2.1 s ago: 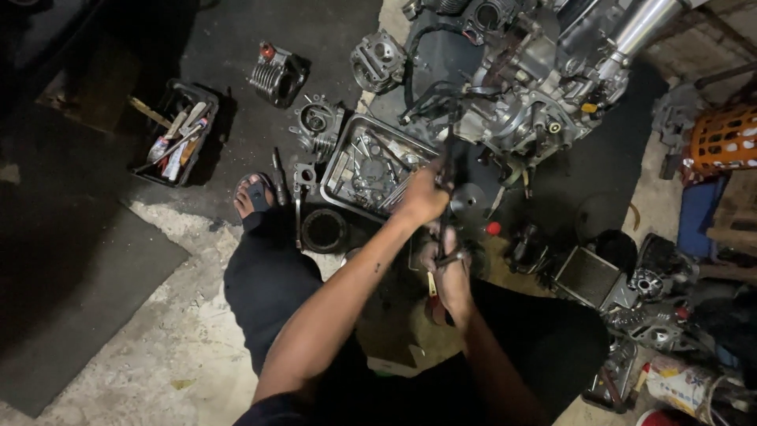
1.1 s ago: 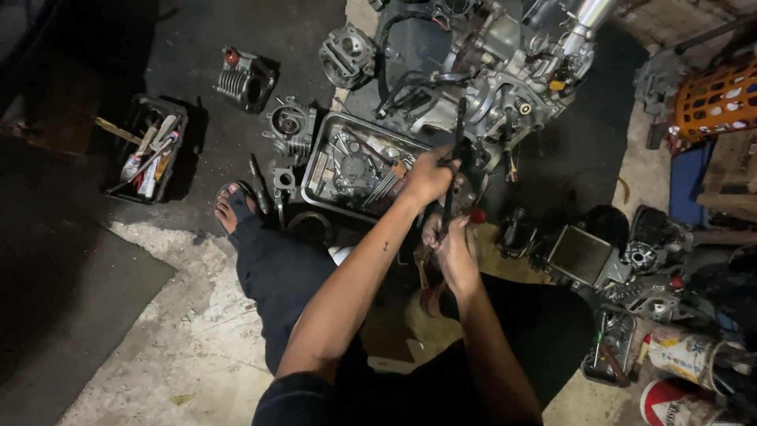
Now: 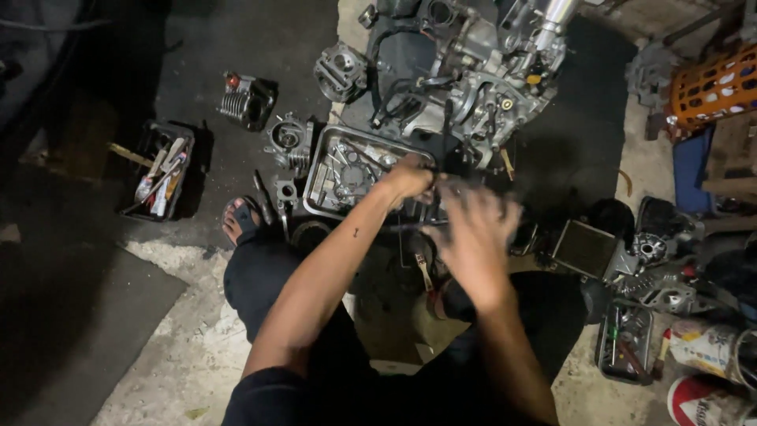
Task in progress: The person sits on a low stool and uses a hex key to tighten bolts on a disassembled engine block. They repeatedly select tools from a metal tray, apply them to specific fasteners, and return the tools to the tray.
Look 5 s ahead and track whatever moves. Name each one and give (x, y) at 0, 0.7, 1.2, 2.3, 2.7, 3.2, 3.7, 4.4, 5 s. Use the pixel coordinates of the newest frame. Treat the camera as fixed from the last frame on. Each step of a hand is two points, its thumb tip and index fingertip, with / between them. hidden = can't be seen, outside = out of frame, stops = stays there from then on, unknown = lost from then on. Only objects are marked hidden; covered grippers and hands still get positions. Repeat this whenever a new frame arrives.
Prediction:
left hand: (446, 176)/(443, 166) (437, 177)/(428, 161) (426, 188)/(416, 164) (459, 187)/(445, 191) (439, 177)/(427, 184) (455, 185)/(442, 189) (449, 189)/(430, 191) (450, 189)/(440, 192) (454, 190)/(443, 186)
right hand: (433, 223)/(444, 189) (436, 164)/(430, 163) (427, 161)/(426, 169) (441, 149)/(434, 155) (434, 154)/(422, 162) (443, 149)/(430, 158) (436, 157)/(430, 163) (439, 153)/(430, 159) (448, 152)/(433, 156)

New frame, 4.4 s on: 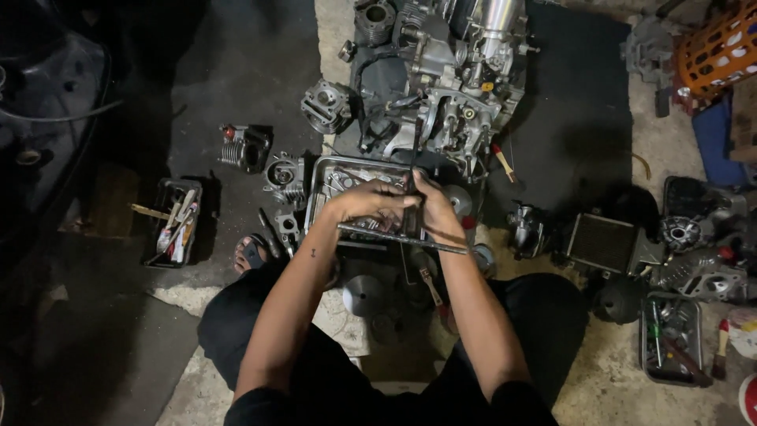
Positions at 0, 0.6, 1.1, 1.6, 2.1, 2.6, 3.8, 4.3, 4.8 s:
right hand: (409, 170)/(403, 176) (413, 168)/(403, 174) (405, 172)/(403, 174) (408, 174)/(401, 181) (396, 167)/(397, 177) (399, 173)/(389, 181) (413, 163)/(406, 176) stops

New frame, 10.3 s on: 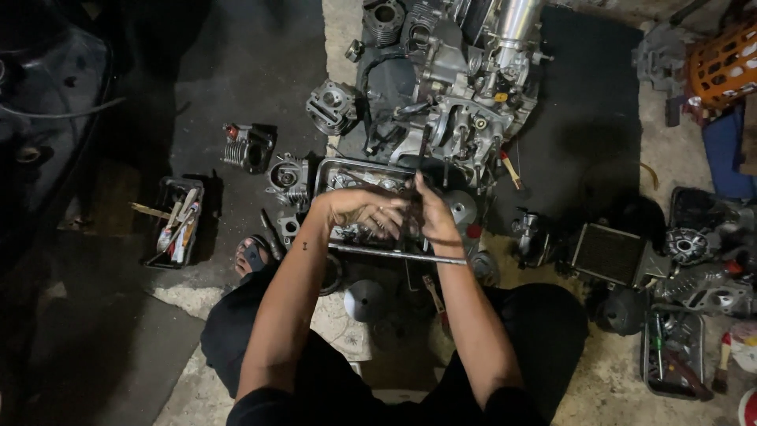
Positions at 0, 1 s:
left hand: (402, 204)/(406, 223) (391, 221)/(391, 212)

